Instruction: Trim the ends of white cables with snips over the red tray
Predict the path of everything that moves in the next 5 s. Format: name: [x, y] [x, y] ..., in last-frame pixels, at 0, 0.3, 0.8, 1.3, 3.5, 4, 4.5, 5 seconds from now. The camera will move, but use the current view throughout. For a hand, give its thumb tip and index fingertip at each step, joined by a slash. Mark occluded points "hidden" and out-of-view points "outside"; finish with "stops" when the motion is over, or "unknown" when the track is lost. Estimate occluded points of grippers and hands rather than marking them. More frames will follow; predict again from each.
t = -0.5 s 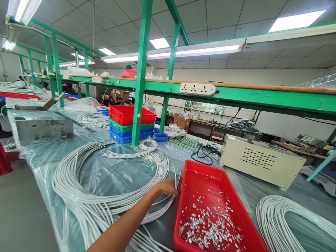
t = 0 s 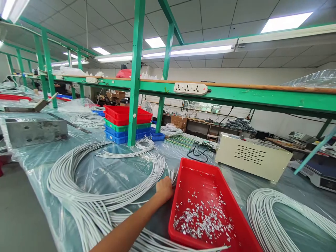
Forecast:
red-handled snips: hidden hidden [219, 200] [220, 210] [244, 215] [230, 213] [230, 217] [234, 213]
bunch of white cables: [171, 178] [164, 161] [192, 188] [183, 183] [193, 194] [191, 199] [190, 198] [188, 200]
left hand: [174, 183]/[172, 180] [175, 164]/[175, 167] [208, 196]/[208, 207] [200, 187]/[203, 188] [208, 206]/[197, 203] [208, 205]/[208, 203] [210, 206]/[210, 214] [210, 209]/[208, 214]

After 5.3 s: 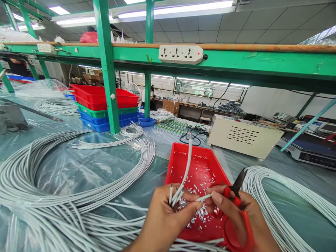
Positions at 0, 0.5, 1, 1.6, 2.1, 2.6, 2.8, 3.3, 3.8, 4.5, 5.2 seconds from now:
red-handled snips: [235, 206] [235, 207] [234, 215] [229, 211] [227, 207] [223, 205] [221, 205] [221, 204] [221, 204] [220, 205] [222, 203]
bunch of white cables: [176, 197] [175, 196] [178, 196] [182, 195] [182, 194] stops
left hand: [202, 201]/[199, 206] [199, 200]/[200, 205] [205, 203]/[208, 205] [204, 200]/[209, 222] [201, 199]/[206, 225] [200, 196]/[200, 222] [201, 196]/[199, 221] [200, 198]/[202, 223] [201, 202]/[205, 222] [205, 203]/[202, 217] [205, 208]/[196, 214]
right hand: [212, 192]/[208, 191] [210, 194]/[208, 195] [211, 200]/[205, 199] [205, 202]/[205, 201] [204, 201]/[206, 203] [203, 202]/[201, 201] [206, 202]/[200, 203] [206, 199]/[203, 204] [202, 199]/[201, 203] [204, 201]/[200, 202] [204, 195]/[200, 203]

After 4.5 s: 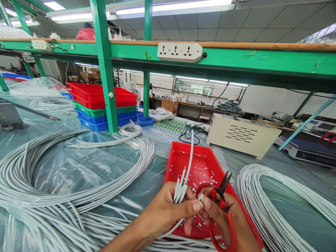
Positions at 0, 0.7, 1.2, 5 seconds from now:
red-handled snips: [219, 203] [221, 201] [226, 206] hidden
bunch of white cables: [180, 193] [179, 192] [176, 193] [169, 190]
left hand: [205, 201]/[202, 214] [204, 206]/[195, 211] [205, 202]/[195, 210] [191, 184]/[185, 202]
right hand: [203, 199]/[199, 200] [204, 193]/[199, 201] [197, 208]/[203, 197] unknown

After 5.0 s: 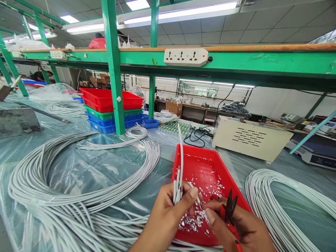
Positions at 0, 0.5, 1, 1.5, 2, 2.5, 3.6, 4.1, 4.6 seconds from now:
red-handled snips: hidden hidden [239, 220] [236, 206] [235, 207] [233, 204] [235, 204] [231, 200] [238, 211]
bunch of white cables: [177, 193] [182, 196] [181, 195] [178, 197] [187, 210] [188, 208] [189, 199] [186, 195] [188, 197]
left hand: [199, 188]/[194, 206] [204, 190]/[201, 212] [205, 199]/[209, 202] [208, 201]/[213, 203] [202, 206]/[210, 212] [210, 205]/[217, 211] [210, 200]/[210, 218] [207, 195]/[211, 216] [210, 199]/[206, 221]

